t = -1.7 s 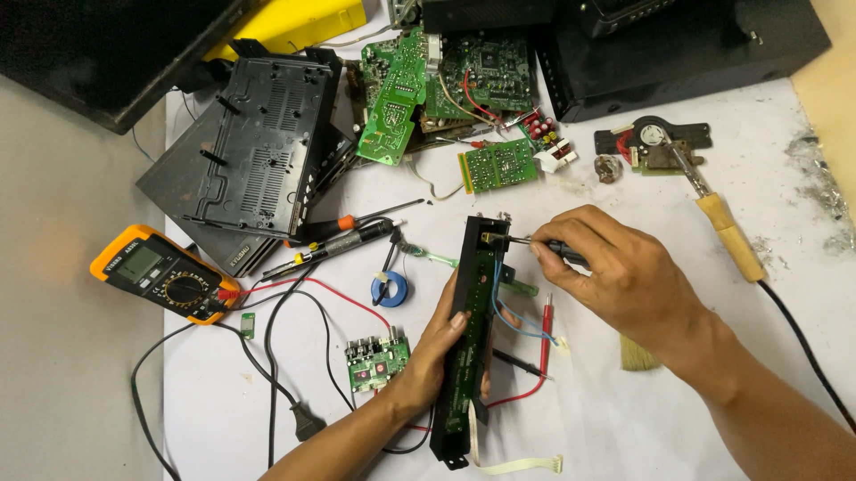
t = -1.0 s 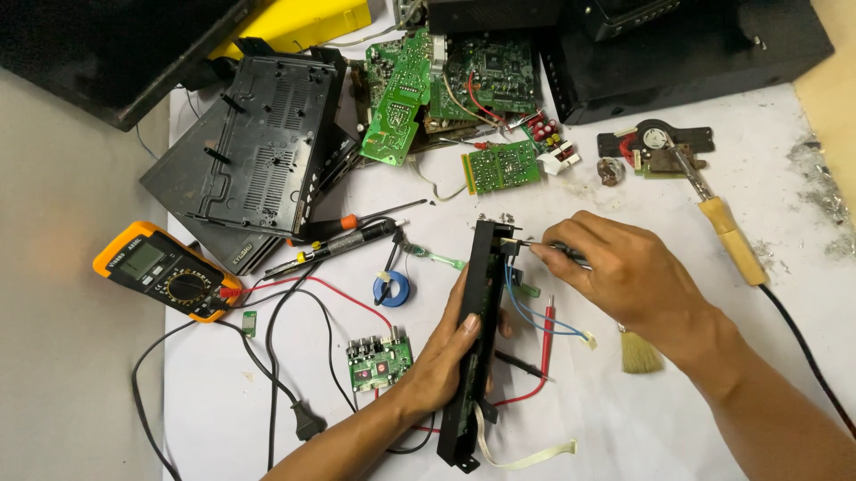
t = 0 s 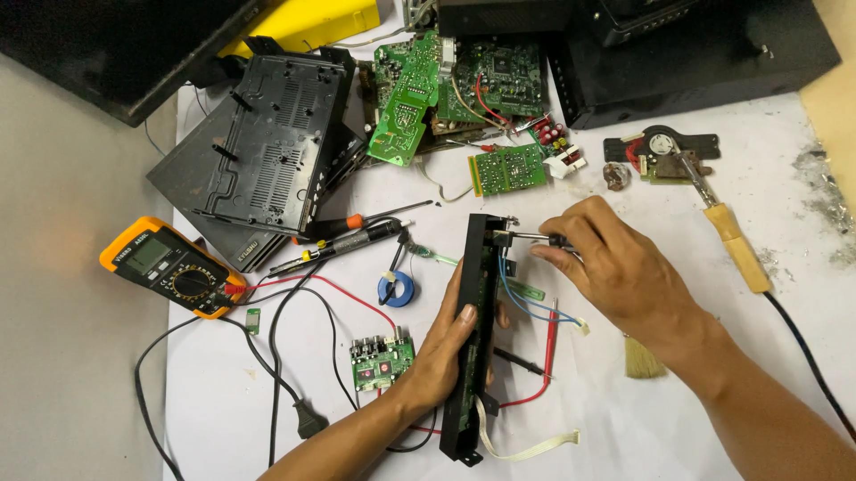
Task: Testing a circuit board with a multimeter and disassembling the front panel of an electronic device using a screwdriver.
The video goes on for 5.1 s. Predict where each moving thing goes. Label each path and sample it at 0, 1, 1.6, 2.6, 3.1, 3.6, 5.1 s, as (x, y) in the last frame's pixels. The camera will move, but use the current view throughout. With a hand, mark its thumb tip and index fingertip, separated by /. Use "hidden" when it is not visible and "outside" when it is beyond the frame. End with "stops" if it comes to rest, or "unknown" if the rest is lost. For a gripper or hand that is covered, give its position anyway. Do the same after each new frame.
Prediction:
black-handled screwdriver: (550, 239) (544, 240) (550, 234) (559, 233) (570, 242) (566, 266) (562, 253)
small switch with blue wires and white connector: (508, 290) (505, 286) (505, 285) (503, 283) (495, 288) (513, 298) (524, 300)
left hand: (474, 304)/(476, 247) (469, 301)/(476, 246) (471, 300)/(478, 247) (469, 297)/(483, 249) (466, 301)/(481, 259) (483, 312)/(491, 266) (490, 310)/(489, 264)
right hand: (535, 251)/(548, 231) (540, 245)/(545, 231) (536, 245)/(552, 227) (550, 234)/(530, 225) (543, 249)/(535, 232) (533, 256)/(531, 234) (527, 260)/(525, 238)

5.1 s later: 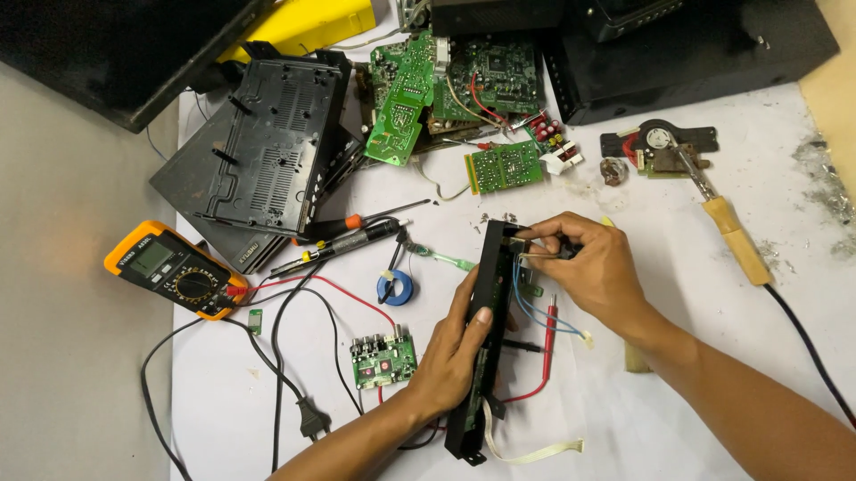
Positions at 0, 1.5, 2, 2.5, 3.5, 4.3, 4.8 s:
black-handled screwdriver: (558, 251) (565, 234) (561, 233) (559, 236) (557, 236) (563, 238) (552, 253)
small switch with blue wires and white connector: (520, 298) (488, 280) (501, 289) (511, 292) (514, 290) (505, 287) (517, 298)
left hand: (484, 308)/(484, 263) (463, 292)/(478, 256) (470, 299)/(489, 262) (480, 303)/(491, 261) (480, 300)/(490, 260) (470, 297)/(488, 260) (482, 303)/(506, 271)
right hand: (523, 259)/(520, 236) (555, 237)/(553, 218) (551, 231)/(549, 218) (555, 238)/(536, 229) (542, 247)/(559, 237) (539, 252)/(545, 235) (553, 248)/(526, 239)

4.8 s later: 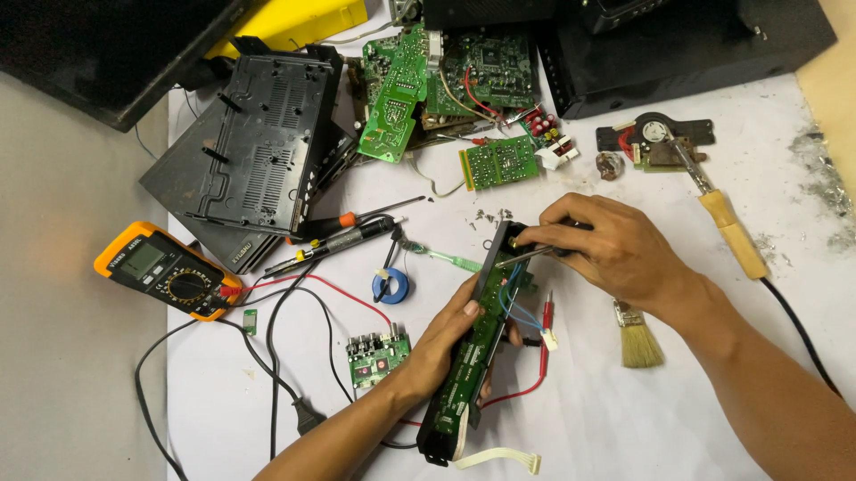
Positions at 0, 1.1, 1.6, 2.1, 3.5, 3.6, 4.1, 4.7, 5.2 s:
long black front panel with circuit board: (476, 342) (452, 324) (463, 318) (473, 322) (474, 321) (472, 324) (470, 309) (466, 317) (466, 321)
black-handled screwdriver: (548, 249) (572, 218) (551, 244) (544, 244) (538, 245) (538, 246) (541, 236) (552, 256) (551, 248)
small switch with blue wires and white connector: (514, 294) (522, 201) (520, 222) stops
left hand: (478, 300)/(502, 268) (432, 292)/(450, 250) (453, 304)/(458, 249) (465, 308)/(466, 248) (487, 311)/(466, 248) (484, 311)/(463, 248) (487, 300)/(469, 231) (471, 299)/(474, 242) (472, 301)/(472, 244)
right hand: (549, 244)/(522, 235) (568, 232)/(566, 217) (537, 260)/(543, 238) (533, 253)/(536, 237) (529, 244)/(520, 254) (530, 257)/(519, 240) (530, 239)/(529, 253) (544, 262)/(541, 245) (548, 254)/(541, 243)

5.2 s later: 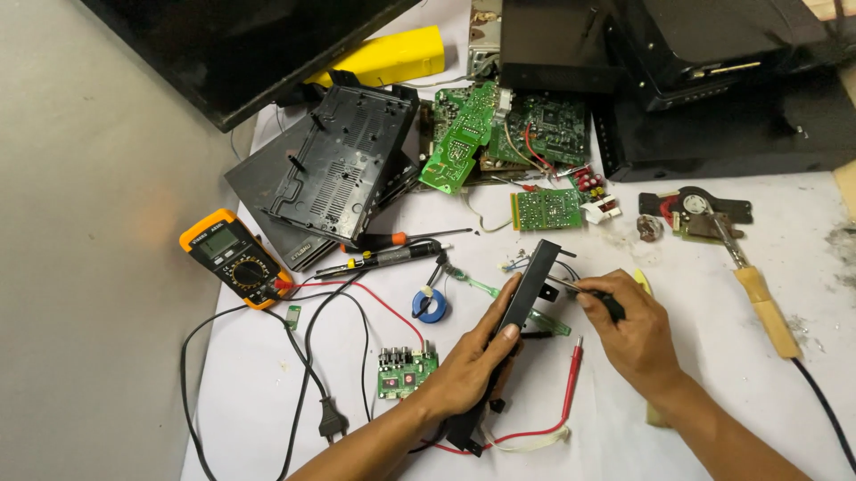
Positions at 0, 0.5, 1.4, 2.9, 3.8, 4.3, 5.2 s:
left hand: (514, 326)/(517, 275) (515, 325)/(515, 275) (517, 325)/(515, 276) (516, 325)/(514, 275) (518, 319)/(514, 269) (515, 317)/(508, 267) (504, 325)/(538, 311)
right hand: (585, 298)/(579, 287) (586, 295)/(582, 285) (585, 292)/(581, 287) (591, 296)/(589, 273) (584, 294)/(597, 276) (601, 290)/(607, 281) (583, 299)/(582, 292)

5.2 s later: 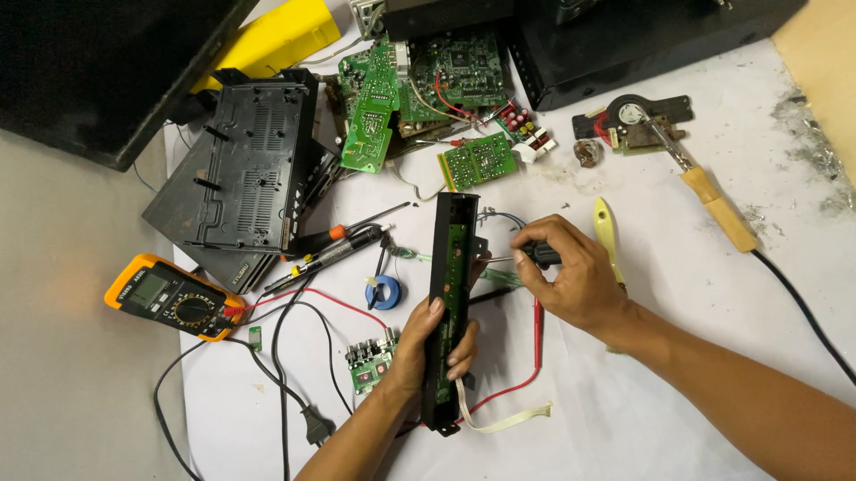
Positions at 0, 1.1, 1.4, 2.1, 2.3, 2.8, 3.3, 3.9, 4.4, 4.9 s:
black-handled screwdriver: (519, 255) (527, 237) (527, 240) (524, 244) (519, 242) (519, 240) (520, 235) (518, 235) (523, 239) (518, 232)
left hand: (442, 301)/(481, 275) (453, 298)/(484, 261) (465, 301)/(482, 259) (457, 296)/(465, 251) (456, 294)/(462, 250) (456, 295)/(464, 251) (455, 294)/(465, 250) (454, 294)/(465, 253) (457, 295)/(464, 251) (451, 292)/(457, 248)
right hand: (521, 251)/(518, 244) (526, 232)/(530, 228) (521, 236)/(526, 232) (505, 258)/(507, 235) (520, 244)/(517, 236) (509, 263)/(512, 209) (525, 237)/(520, 226) (516, 241)/(519, 231) (509, 252)/(517, 227) (527, 240)/(520, 220)

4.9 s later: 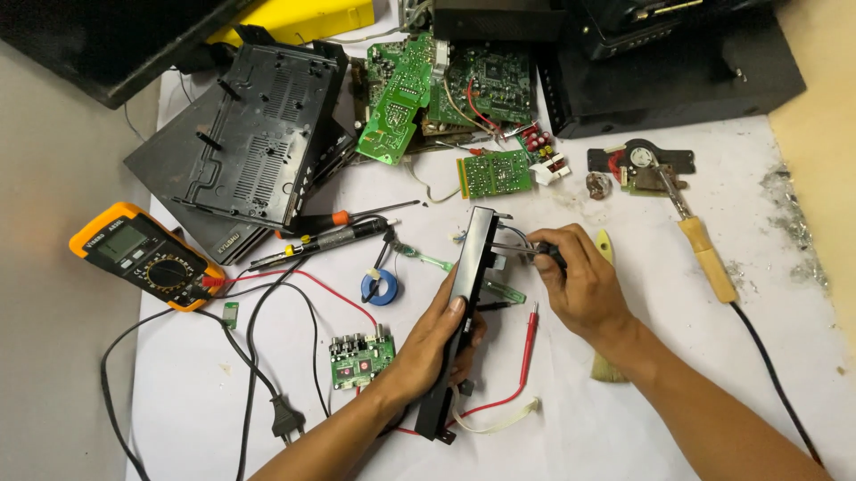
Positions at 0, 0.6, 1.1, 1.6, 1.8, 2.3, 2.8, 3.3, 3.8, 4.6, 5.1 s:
long black front panel with circuit board: (457, 323) (457, 322) (458, 323) (456, 321) (456, 322) (468, 332) (475, 336) (475, 335) (475, 336) (477, 333) (456, 321)
black-handled screwdriver: (531, 250) (529, 258) (531, 254) (528, 256) (529, 259) (543, 269) (538, 274) (533, 277) (530, 281) (531, 277) (553, 270)
left hand: (460, 298)/(465, 256) (459, 297)/(465, 253) (460, 297)/(468, 254) (459, 296)/(469, 255) (457, 295)/(470, 256) (472, 311)/(478, 259) (482, 319)/(483, 265) (482, 316)/(481, 262) (483, 317)/(482, 263) (483, 317)/(482, 262) (457, 296)/(455, 256)
right hand: (541, 259)/(532, 239) (524, 268)/(533, 250) (535, 258)/(527, 245) (519, 264)/(529, 245) (524, 266)/(525, 250) (515, 266)/(521, 250) (520, 267)/(525, 251) (519, 268)/(520, 250) (521, 264)/(519, 253) (518, 264)/(521, 255) (528, 252)/(531, 250)

